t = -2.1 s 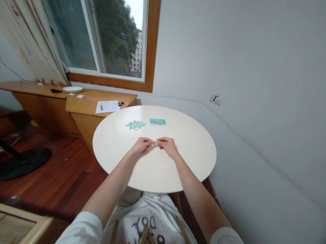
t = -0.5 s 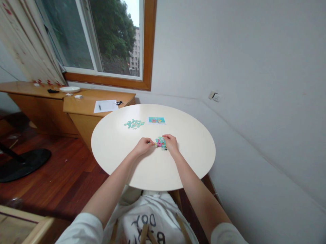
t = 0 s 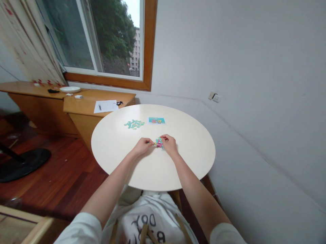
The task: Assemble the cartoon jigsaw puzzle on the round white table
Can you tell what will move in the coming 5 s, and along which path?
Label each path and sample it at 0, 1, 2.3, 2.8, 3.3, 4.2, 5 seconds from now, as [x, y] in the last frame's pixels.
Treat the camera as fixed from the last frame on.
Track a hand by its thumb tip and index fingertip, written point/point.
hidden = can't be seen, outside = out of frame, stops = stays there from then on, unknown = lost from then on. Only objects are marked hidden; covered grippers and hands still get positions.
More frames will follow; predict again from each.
right hand: [163, 139]/[159, 139] [155, 142]/[154, 143] [158, 147]/[157, 148] stops

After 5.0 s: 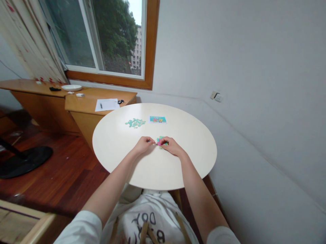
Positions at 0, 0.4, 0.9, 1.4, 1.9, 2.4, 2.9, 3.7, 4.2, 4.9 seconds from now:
partly assembled cartoon jigsaw puzzle: [162, 142] [162, 142] [162, 140] [158, 144] [165, 152] [159, 149] [154, 148] stops
handful of turquoise jigsaw pieces: hidden hidden hidden hidden hidden [136, 140] [140, 139] [143, 142] [143, 143] [146, 143]
left hand: [154, 142]/[155, 144] [154, 142]/[155, 144] [153, 139]/[153, 141] [149, 135]/[148, 137] [141, 134]/[139, 133] [139, 134]/[138, 132] [136, 132]/[142, 130] [141, 132]/[149, 133] [144, 134]/[150, 135] [149, 140]/[153, 136]
right hand: [161, 146]/[159, 145] [161, 147]/[159, 145] [159, 137]/[162, 130] [154, 145]/[158, 138] [162, 118]/[168, 107] [153, 145]/[158, 138] [154, 138]/[156, 132] [143, 144]/[142, 141] [146, 144]/[143, 142] [153, 141]/[149, 139]

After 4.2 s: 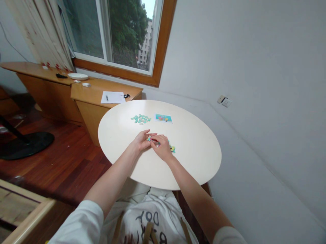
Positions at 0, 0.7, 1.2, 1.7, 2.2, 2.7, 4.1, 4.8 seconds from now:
turquoise jigsaw piece: hidden [156, 138] [156, 137] [157, 137] [157, 137] [157, 136] [175, 138] [172, 140]
left hand: [150, 131]/[157, 132] [155, 137]/[159, 134] [156, 139]/[159, 136] [157, 138]/[157, 137] [158, 137]/[155, 138] [158, 136]/[155, 137] [157, 139]/[157, 136] [156, 136]/[155, 136]
right hand: [152, 141]/[149, 139] [158, 139]/[155, 136] [159, 138]/[156, 137] [158, 138]/[157, 137] [159, 137]/[157, 136] [159, 136]/[158, 136] [175, 136]/[175, 140] [172, 138]/[173, 142]

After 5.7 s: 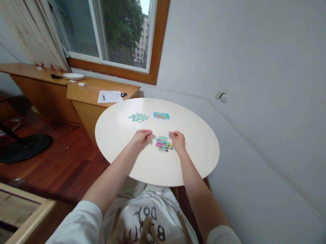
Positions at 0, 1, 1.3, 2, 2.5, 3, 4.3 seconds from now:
turquoise jigsaw piece: [170, 134] [161, 135] [160, 134] [157, 136] [157, 136] stops
left hand: [153, 133]/[152, 133] [151, 131]/[150, 132] [152, 133]/[153, 133] [157, 136]/[154, 138] [157, 136]/[155, 139] [156, 136]/[154, 138] [156, 135]/[153, 136]
right hand: [170, 132]/[170, 136] [162, 135]/[161, 133] [161, 135]/[160, 134] [159, 136]/[159, 134] [159, 137]/[158, 135] [156, 137]/[156, 139] [154, 138]/[153, 139]

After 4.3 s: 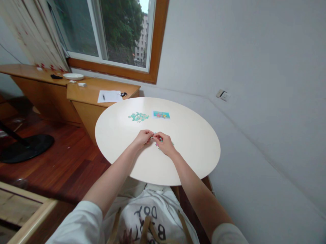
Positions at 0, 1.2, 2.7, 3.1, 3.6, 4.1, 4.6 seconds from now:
turquoise jigsaw piece: [154, 136] [154, 136] [163, 133] [163, 134] [162, 136] stops
small multicolored jigsaw piece: hidden [154, 132] [156, 138] [156, 139] [156, 139] [156, 139] hidden
left hand: [156, 134]/[153, 136] [154, 132]/[154, 134] [155, 138]/[154, 140] stops
right hand: [154, 138]/[153, 138] [154, 135]/[155, 137] [163, 132]/[163, 133] stops

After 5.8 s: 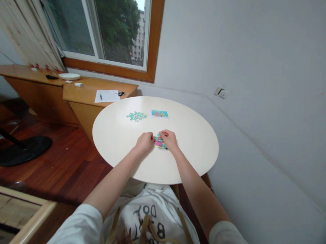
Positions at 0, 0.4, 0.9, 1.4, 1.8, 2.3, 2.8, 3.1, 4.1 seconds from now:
turquoise jigsaw piece: [159, 135] [160, 134] [163, 130] [163, 131] [167, 129] [168, 129] [167, 130] [169, 131] [174, 139]
left hand: [153, 139]/[153, 141] [153, 137]/[154, 138] [154, 139]/[156, 139] [153, 141]/[155, 141] [156, 140]/[156, 140] [160, 142]/[158, 141] [159, 142]/[158, 141] [158, 142]/[158, 140] [155, 136]/[154, 137]
right hand: [159, 133]/[159, 135] [160, 131]/[161, 133] [163, 129]/[163, 131] [163, 129]/[163, 131] [167, 127]/[167, 129] [168, 127]/[168, 128] [168, 129]/[168, 129] [170, 131]/[171, 132] [175, 138]/[173, 138]

